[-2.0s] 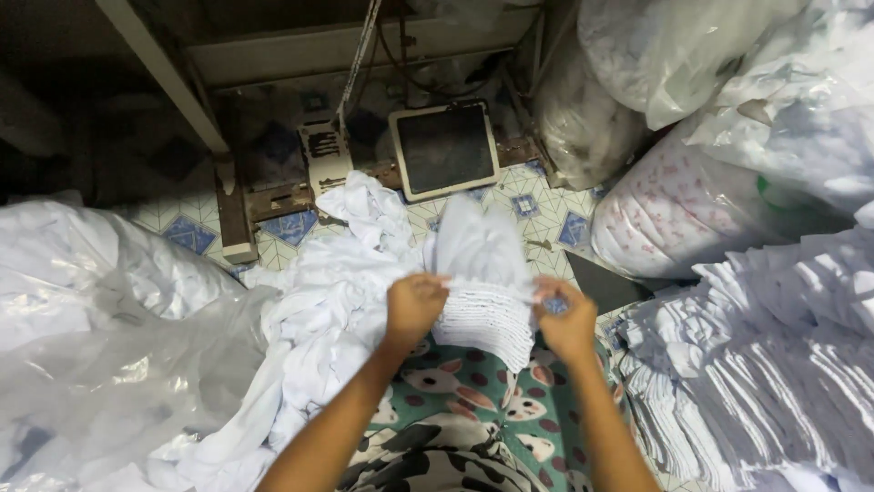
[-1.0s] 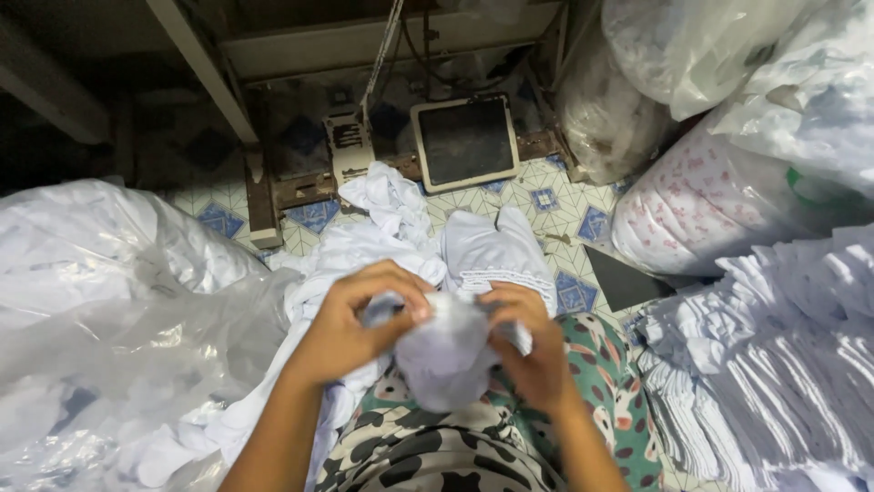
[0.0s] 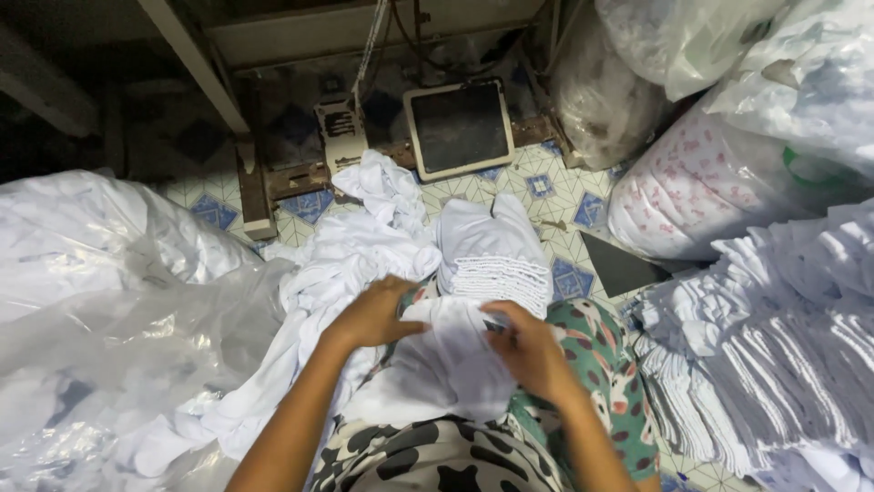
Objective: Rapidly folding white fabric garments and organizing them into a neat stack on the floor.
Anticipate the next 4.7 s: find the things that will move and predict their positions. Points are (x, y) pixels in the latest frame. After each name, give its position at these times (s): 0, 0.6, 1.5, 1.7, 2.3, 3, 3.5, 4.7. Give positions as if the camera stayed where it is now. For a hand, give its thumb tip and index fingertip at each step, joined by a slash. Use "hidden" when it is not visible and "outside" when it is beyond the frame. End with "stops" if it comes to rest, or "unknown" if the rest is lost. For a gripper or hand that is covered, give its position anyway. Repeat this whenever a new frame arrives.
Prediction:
white shorts: (444, 362) (474, 385) (562, 130) (491, 216) (488, 224) stops
left hand: (424, 330)/(420, 294) (441, 366)/(420, 358) (484, 126)/(487, 118) (459, 254)/(458, 245) (478, 247)/(476, 235) (498, 270)/(497, 272) (501, 269)/(501, 271) (491, 254)/(492, 250)
right hand: (489, 340)/(483, 313) (560, 387)/(570, 384) (643, 158)/(640, 144) (556, 269)/(553, 258) (572, 298)/(566, 293) (514, 360)/(524, 348) (527, 345)/(541, 322) (535, 303)/(538, 278)

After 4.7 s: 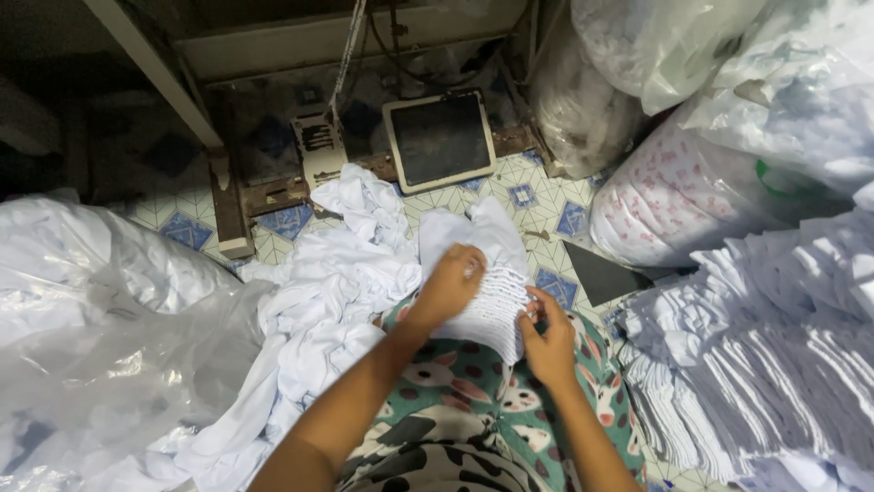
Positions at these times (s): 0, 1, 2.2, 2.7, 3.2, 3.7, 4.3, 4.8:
stack of white shorts: (489, 301) (489, 301) (489, 301) (489, 301) (489, 301) (489, 301) (481, 247) (479, 257)
white shorts: hidden (390, 333) (559, 418) (665, 404) (624, 114) (476, 239) hidden hidden
left hand: (478, 268)/(480, 263) (251, 329)/(313, 321) (496, 386)/(485, 384) (474, 381)/(495, 377) (537, 30)/(548, 5) (444, 272)/(441, 269) (483, 358)/(468, 273) (454, 299)/(462, 275)
right hand: (524, 317)/(527, 291) (448, 308)/(444, 270) (797, 472)/(709, 449) (812, 483)/(836, 458) (764, 41)/(776, 36) (530, 280)/(517, 272) (483, 343)/(479, 264) (499, 305)/(496, 266)

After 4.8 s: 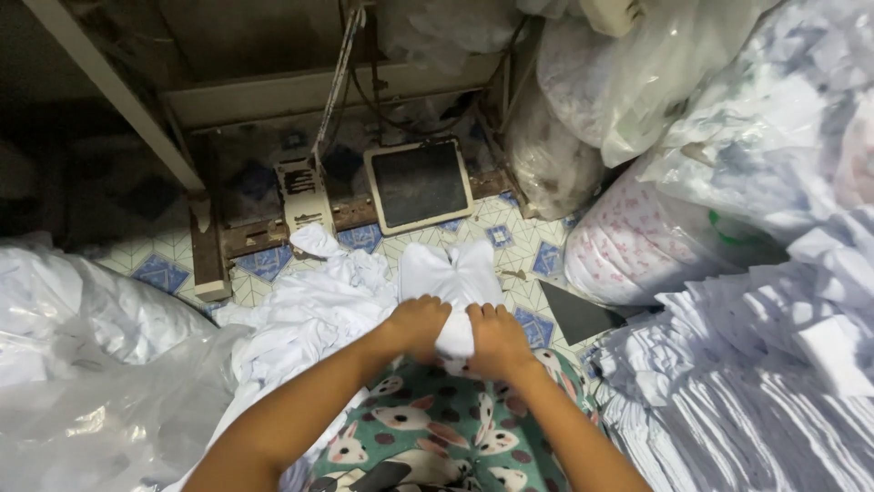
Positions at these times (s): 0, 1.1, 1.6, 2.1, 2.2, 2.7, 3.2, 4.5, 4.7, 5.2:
stack of white shorts: (453, 307) (472, 467) outside outside outside outside outside outside outside hidden
white shorts: hidden hidden hidden hidden hidden hidden hidden (294, 378) (285, 382) (309, 418)
left hand: (432, 343)/(440, 318) (409, 463)/(435, 439) outside unknown
right hand: (476, 349)/(472, 310) outside/(500, 432) outside outside outside outside outside outside (609, 390)/(612, 373) (391, 406)/(383, 389)

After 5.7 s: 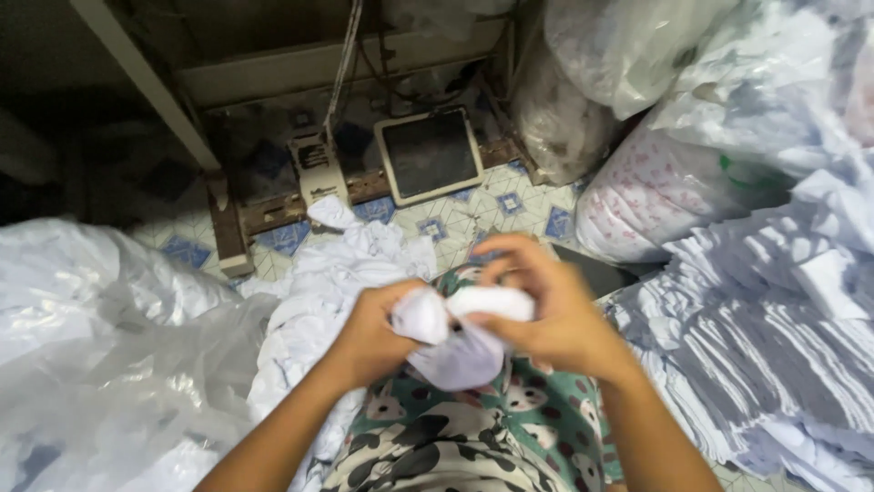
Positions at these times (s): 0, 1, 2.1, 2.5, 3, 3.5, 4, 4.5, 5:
white shorts: (457, 335) hidden hidden (680, 331) (509, 247) (485, 279) stops
white shorts: hidden hidden hidden hidden hidden hidden (312, 280) (371, 368) (500, 342)
left hand: (432, 342)/(444, 304) (462, 300)/(490, 295) (445, 324)/(425, 313) (483, 239)/(477, 223) (432, 294)/(433, 292) (390, 308)/(379, 287) (316, 282)/(308, 278) (306, 421)/(296, 399) (450, 358)/(465, 324)
right hand: (480, 330)/(475, 259) (592, 346)/(603, 333) (740, 385)/(731, 381) (692, 295)/(695, 281) (549, 323)/(544, 312) (528, 340)/(522, 331) (517, 324)/(516, 317) (440, 330)/(432, 320) (550, 351)/(550, 323)

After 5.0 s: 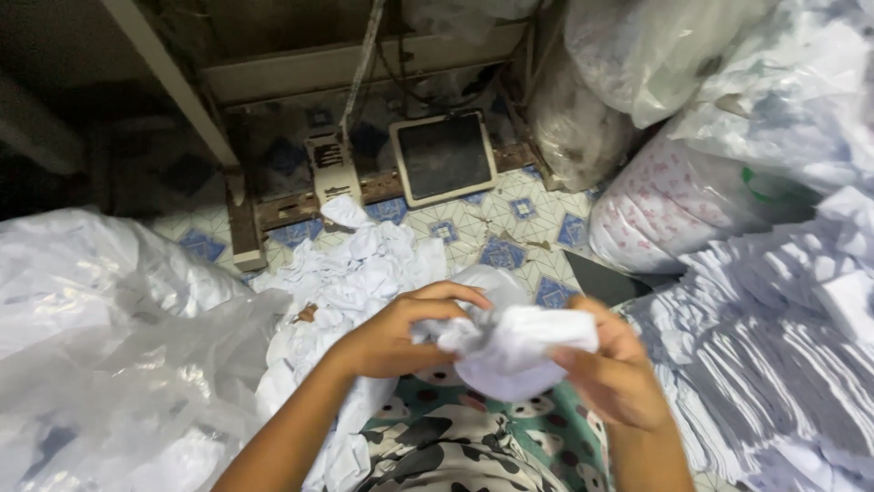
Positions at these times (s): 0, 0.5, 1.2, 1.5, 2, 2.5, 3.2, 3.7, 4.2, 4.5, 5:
white shorts: (512, 348) (577, 364) (606, 267) (563, 239) (504, 289) (504, 289) (504, 289) (504, 289) (504, 289) (504, 289) hidden
white shorts: hidden hidden hidden hidden (414, 326) (465, 329) hidden (693, 330) (618, 301) (592, 216) (482, 290)
left hand: (458, 361)/(475, 328) (525, 352)/(516, 333) (522, 167)/(520, 150) (481, 236)/(484, 223) (424, 347)/(406, 308) (436, 350)/(445, 313) (520, 407)/(511, 371) (544, 344)/(521, 327) (507, 254)/(490, 231) (503, 139)/(520, 126) (425, 344)/(430, 331)
right hand: (560, 359)/(562, 331) (630, 370)/(645, 353) (710, 240)/(706, 206) (622, 283)/(628, 262) (530, 370)/(523, 333) (467, 365)/(478, 293) (613, 418)/(618, 377) (566, 396)/(576, 360) (717, 321)/(723, 314) (696, 193)/(714, 170) (523, 361)/(519, 346)

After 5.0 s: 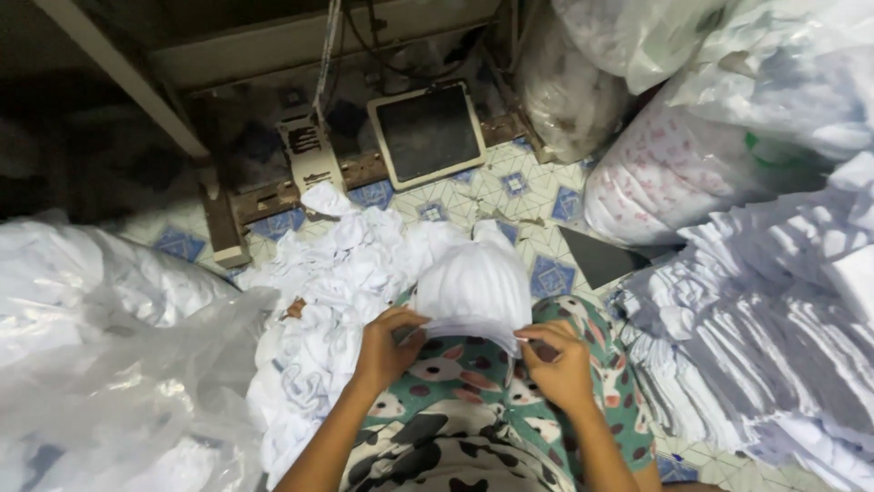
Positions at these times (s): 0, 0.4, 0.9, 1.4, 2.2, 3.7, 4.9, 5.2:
white shorts: hidden (348, 336) (384, 286) (402, 343) (596, 326) (537, 325) (469, 274) (469, 274)
white shorts: hidden hidden hidden hidden hidden hidden (335, 361) (324, 335)
left hand: (421, 338)/(425, 325) (361, 313)/(335, 310) (379, 277)/(387, 272) (233, 326)/(231, 331) (521, 354)/(524, 348) (458, 262)/(439, 241) (337, 368)/(324, 355) (310, 317)/(308, 303)
right hand: (523, 351)/(518, 336) (535, 347)/(528, 331) (444, 351)/(458, 281) (558, 347)/(560, 325) (594, 391)/(616, 304) (687, 312)/(704, 298) (540, 338)/(527, 315) (470, 335)/(467, 300)

